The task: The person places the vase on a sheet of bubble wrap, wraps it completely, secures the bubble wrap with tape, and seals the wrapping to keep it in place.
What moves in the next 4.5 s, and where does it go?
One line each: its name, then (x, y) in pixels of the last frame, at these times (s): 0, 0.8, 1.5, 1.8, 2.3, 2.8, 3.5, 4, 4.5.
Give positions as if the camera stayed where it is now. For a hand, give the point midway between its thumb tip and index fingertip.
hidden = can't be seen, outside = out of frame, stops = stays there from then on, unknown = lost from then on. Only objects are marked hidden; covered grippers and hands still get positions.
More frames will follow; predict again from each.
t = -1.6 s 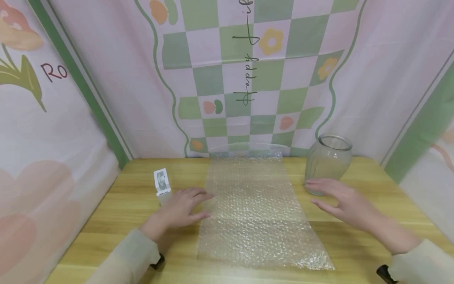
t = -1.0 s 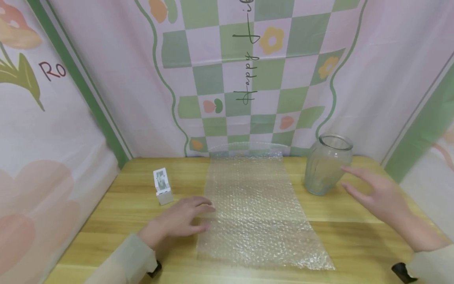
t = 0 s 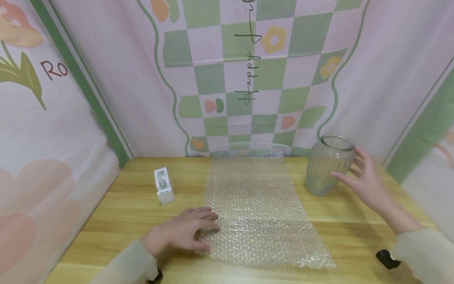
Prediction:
clear ribbed glass vase: (329, 165) (329, 165) (329, 165) (328, 167) (327, 170) (324, 176) (319, 183) (312, 190) (302, 196)
right hand: (355, 159) (348, 156) (347, 155) (345, 155) (341, 158) (336, 164) (327, 174) (318, 184) (308, 192)

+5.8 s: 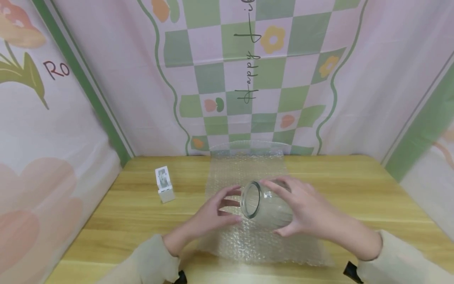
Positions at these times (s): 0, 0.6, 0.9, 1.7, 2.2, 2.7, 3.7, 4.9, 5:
clear ribbed glass vase: (275, 207) (266, 213) (264, 215) (258, 212) (258, 218) (257, 221) (257, 225) stops
left hand: (252, 201) (260, 203) (260, 208) (243, 204) (245, 209) (245, 215) (248, 223) (264, 229) (265, 229)
right hand: (276, 207) (262, 217) (260, 221) (282, 210) (285, 218) (284, 220) (280, 224) stops

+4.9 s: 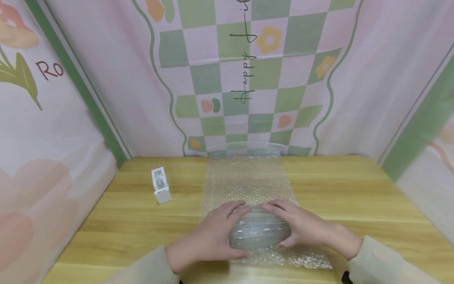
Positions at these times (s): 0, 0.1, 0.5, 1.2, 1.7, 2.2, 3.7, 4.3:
right hand: (276, 225) (276, 225) (276, 225) (277, 225) (288, 247) (286, 231) (278, 224) (277, 223)

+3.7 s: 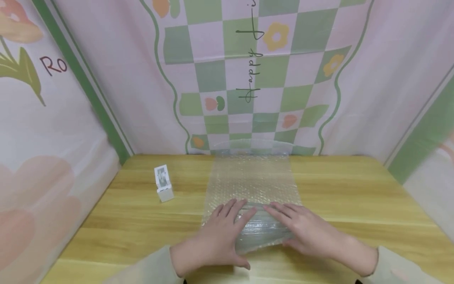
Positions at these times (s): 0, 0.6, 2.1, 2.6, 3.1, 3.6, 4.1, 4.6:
left hand: (264, 236) (255, 230) (257, 227) (255, 225) (254, 224) (254, 222) (255, 219) (254, 217)

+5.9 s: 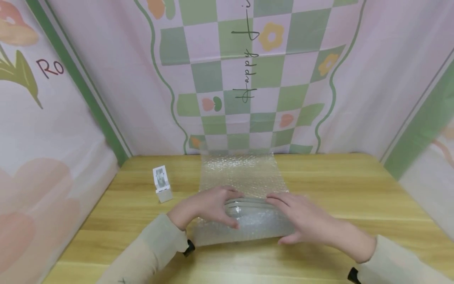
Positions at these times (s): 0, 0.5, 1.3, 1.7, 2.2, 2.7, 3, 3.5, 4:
clear ribbed glass vase: (250, 219) (249, 216) (250, 213) (251, 211) (251, 210) (252, 208) (251, 209) (252, 210) (252, 212)
right hand: (280, 219) (275, 214) (275, 210) (275, 208) (275, 207) (274, 206) (274, 206) (272, 208) (271, 210)

